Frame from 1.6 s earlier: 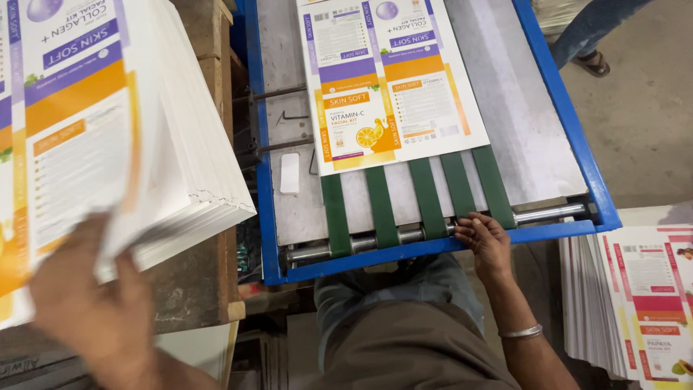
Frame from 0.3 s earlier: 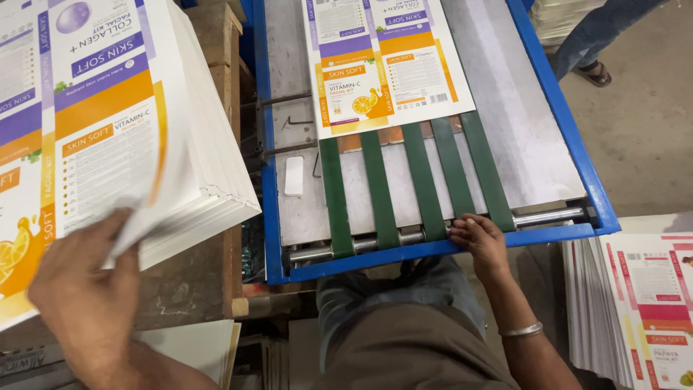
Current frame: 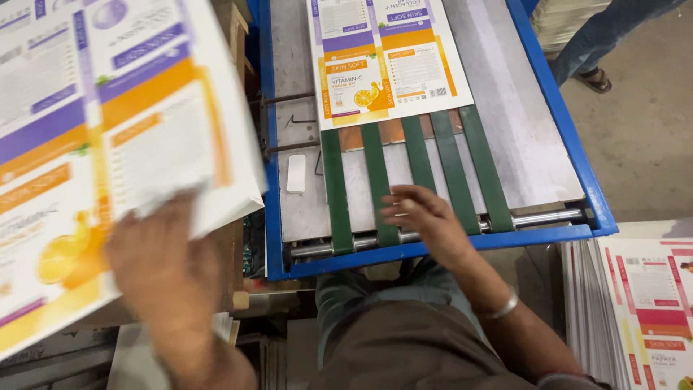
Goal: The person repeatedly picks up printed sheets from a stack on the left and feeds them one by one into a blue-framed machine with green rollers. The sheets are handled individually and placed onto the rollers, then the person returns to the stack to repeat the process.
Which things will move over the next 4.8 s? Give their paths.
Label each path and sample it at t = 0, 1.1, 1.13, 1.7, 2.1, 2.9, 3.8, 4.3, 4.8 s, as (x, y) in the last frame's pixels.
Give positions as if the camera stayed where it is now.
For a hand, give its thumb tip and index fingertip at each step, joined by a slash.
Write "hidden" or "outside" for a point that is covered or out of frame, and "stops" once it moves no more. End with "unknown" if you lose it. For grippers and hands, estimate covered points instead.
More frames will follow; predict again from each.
printed packaging sheet: (103, 146) (378, 151) (372, 156) (352, 200) (333, 202) (308, 181) (261, 184) stops
printed packaging sheet: hidden (55, 182) (54, 187) outside outside outside outside outside outside
left hand: (205, 233)/(194, 197) (184, 216)/(158, 199) (183, 219)/(160, 203) (76, 189)/(76, 186) (145, 155)/(128, 153) (147, 156)/(129, 153) (144, 158)/(117, 148) (119, 173)/(99, 160) (149, 260)/(100, 238)
right hand: (407, 204)/(393, 193) (507, 184)/(517, 174) (508, 186)/(516, 174) (519, 227)/(524, 210) (503, 236)/(508, 218) (480, 201)/(480, 193) (460, 221)/(450, 220) (446, 237)/(436, 235) (442, 245)/(433, 241)

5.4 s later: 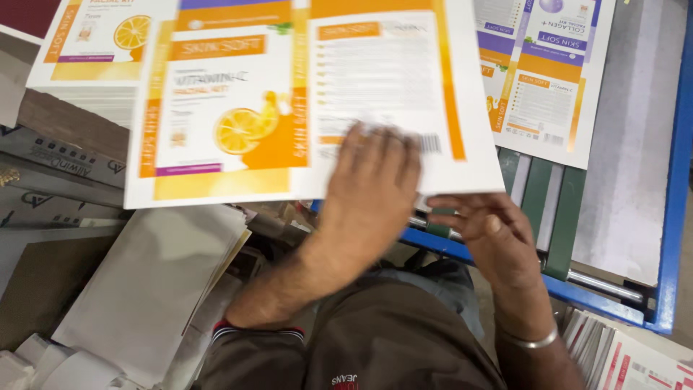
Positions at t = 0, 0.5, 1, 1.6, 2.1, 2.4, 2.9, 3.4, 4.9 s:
printed packaging sheet: (309, 87) (436, 110) (550, 135) (547, 147) (529, 141) (503, 156) (487, 168) (494, 150) (488, 149)
printed packaging sheet: (92, 43) (92, 43) (177, 65) (106, 64) (84, 54) outside (40, 10) outside hidden
left hand: (401, 180)/(404, 135) (410, 304)/(417, 239) (296, 114)/(275, 81) (241, 86)/(230, 48) (228, 33)/(223, 4) (196, 3)/outside (217, 11)/outside (222, 29)/outside unknown
right hand: (491, 211)/(470, 178) (531, 202)/(541, 171) (616, 276)/(630, 253) (612, 291)/(617, 273) (587, 276)/(595, 258) (559, 276)/(573, 256) (542, 287)/(559, 273) (545, 260)/(562, 250) unknown

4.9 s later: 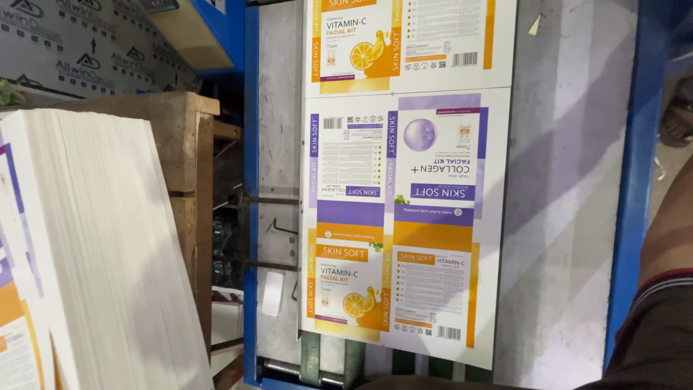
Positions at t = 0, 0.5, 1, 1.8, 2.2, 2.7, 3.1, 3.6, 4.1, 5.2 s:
printed packaging sheet: hidden hidden (18, 360) outside outside outside outside outside stops

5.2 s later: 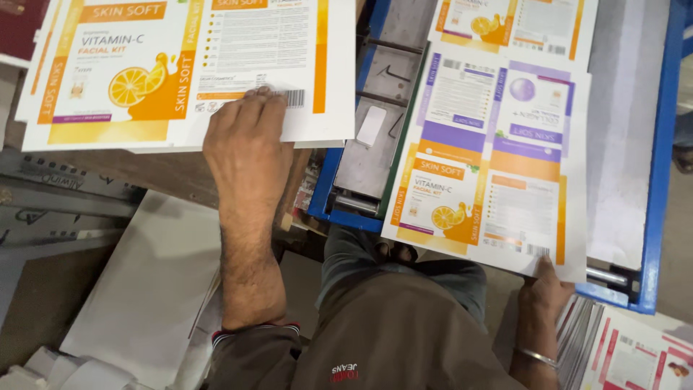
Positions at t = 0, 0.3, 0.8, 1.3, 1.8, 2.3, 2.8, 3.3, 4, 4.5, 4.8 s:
printed packaging sheet: (489, 157) (502, 150) (511, 188) (511, 188) (511, 188) (511, 188) (511, 188) (511, 188) hidden hidden hidden
printed packaging sheet: (189, 67) (221, 85) (203, 125) (230, 243) (428, 258) (467, 265) (453, 272) (460, 227) (437, 350) stops
printed packaging sheet: hidden hidden hidden (49, 257) (49, 257) (49, 257) (49, 257) (108, 229) (126, 287) (326, 359) (470, 225)
printed packaging sheet: hidden hidden hidden hidden hidden hidden hidden hidden outside outside (81, 258)
left hand: (280, 127)/(281, 101) (288, 138)/(294, 116) (281, 176)/(284, 156) (332, 249)/(342, 217) outside outside (317, 312)/(281, 299) (246, 223)/(244, 214) (289, 269)/(291, 242) (368, 374)/(359, 319) (260, 227)/(231, 191)
right hand: (545, 253)/(562, 240) (547, 227)/(564, 222) (528, 228)/(523, 220) (481, 291)/(464, 259) (529, 299)/(547, 274) (542, 346)/(556, 336) (527, 334)/(542, 318) (534, 272)/(542, 260) (476, 300)/(459, 274) (505, 280)/(512, 247) (552, 295)/(568, 279)

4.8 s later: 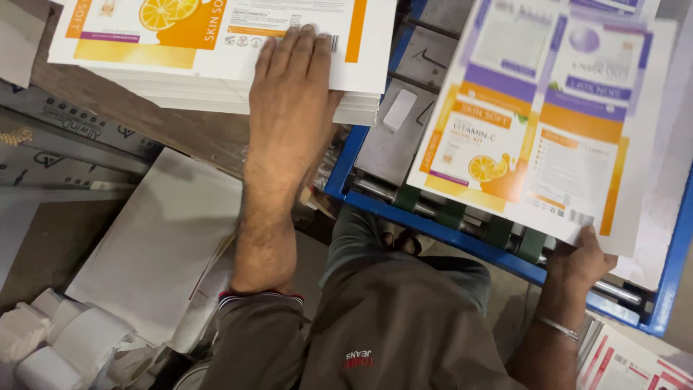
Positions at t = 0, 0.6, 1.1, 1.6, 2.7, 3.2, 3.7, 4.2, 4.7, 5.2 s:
printed packaging sheet: (539, 114) (516, 152) (540, 102) (555, 70) (555, 70) (555, 70) (555, 70) hidden hidden hidden
printed packaging sheet: (217, 38) (226, 26) (228, 22) (228, 23) (551, 94) (527, 157) (543, 104) (638, 12) stops
printed packaging sheet: hidden hidden hidden hidden (224, 21) (228, 30) (231, 8) (236, 3) (249, 20) (485, 42)
left hand: (342, 87)/(326, 39) (319, 80)/(320, 56) (315, 73)/(324, 56) (318, 83)/(329, 50) (364, 95)/(342, 29) (324, 78)/(323, 50) (314, 68)/(318, 46) (317, 67)/(322, 49) (371, 55)/(375, 19) (445, 163)/(441, 104)
right hand: (587, 226)/(604, 214) (552, 273)/(572, 261) (572, 216)/(579, 213) (540, 216)/(530, 209) (586, 222)/(603, 216) (554, 286)/(577, 273) (567, 224)/(582, 219) (556, 210)/(551, 207) (531, 176)/(514, 160) (562, 163)/(575, 130)

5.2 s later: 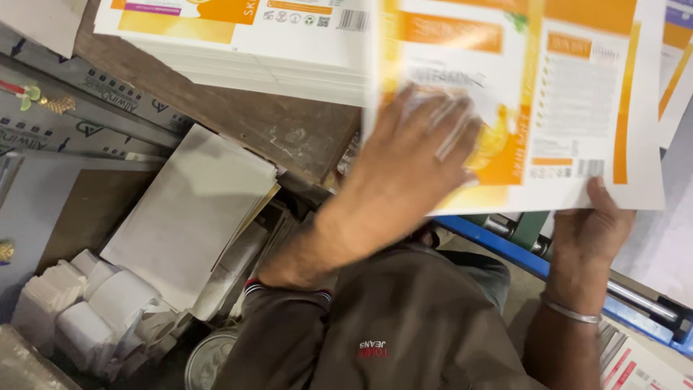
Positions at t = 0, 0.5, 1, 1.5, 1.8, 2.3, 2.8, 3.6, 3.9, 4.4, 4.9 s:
printed packaging sheet: (520, 97) (585, 129) (577, 134) (622, 76) outside outside outside outside hidden hidden hidden
printed packaging sheet: (233, 24) (259, 19) (253, 11) (263, 4) outside (392, 47) (575, 110) (618, 138) (627, 123) (673, 114) (673, 114)
printed packaging sheet: hidden hidden hidden hidden hidden outside outside (279, 10) (271, 18) (279, 37) (386, 88)
left hand: (469, 175)/(469, 116) (362, 71)/(376, 36) (348, 67)/(351, 40) (348, 64)/(354, 41) (358, 80)/(366, 39) (467, 147)/(482, 100) (411, 111)/(404, 51) (369, 61)/(379, 41) (354, 66)/(371, 49) (369, 94)/(378, 67) (473, 162)/(500, 116)
right hand: (594, 178)/(613, 143) (610, 248)/(634, 240) (574, 264)/(594, 254) (597, 203)/(597, 194) (564, 211)/(552, 205) (544, 202)/(523, 167) (608, 205)/(630, 189) (590, 280)/(612, 268) (606, 249)/(620, 246) (587, 233)/(576, 225) (567, 225)/(548, 188)

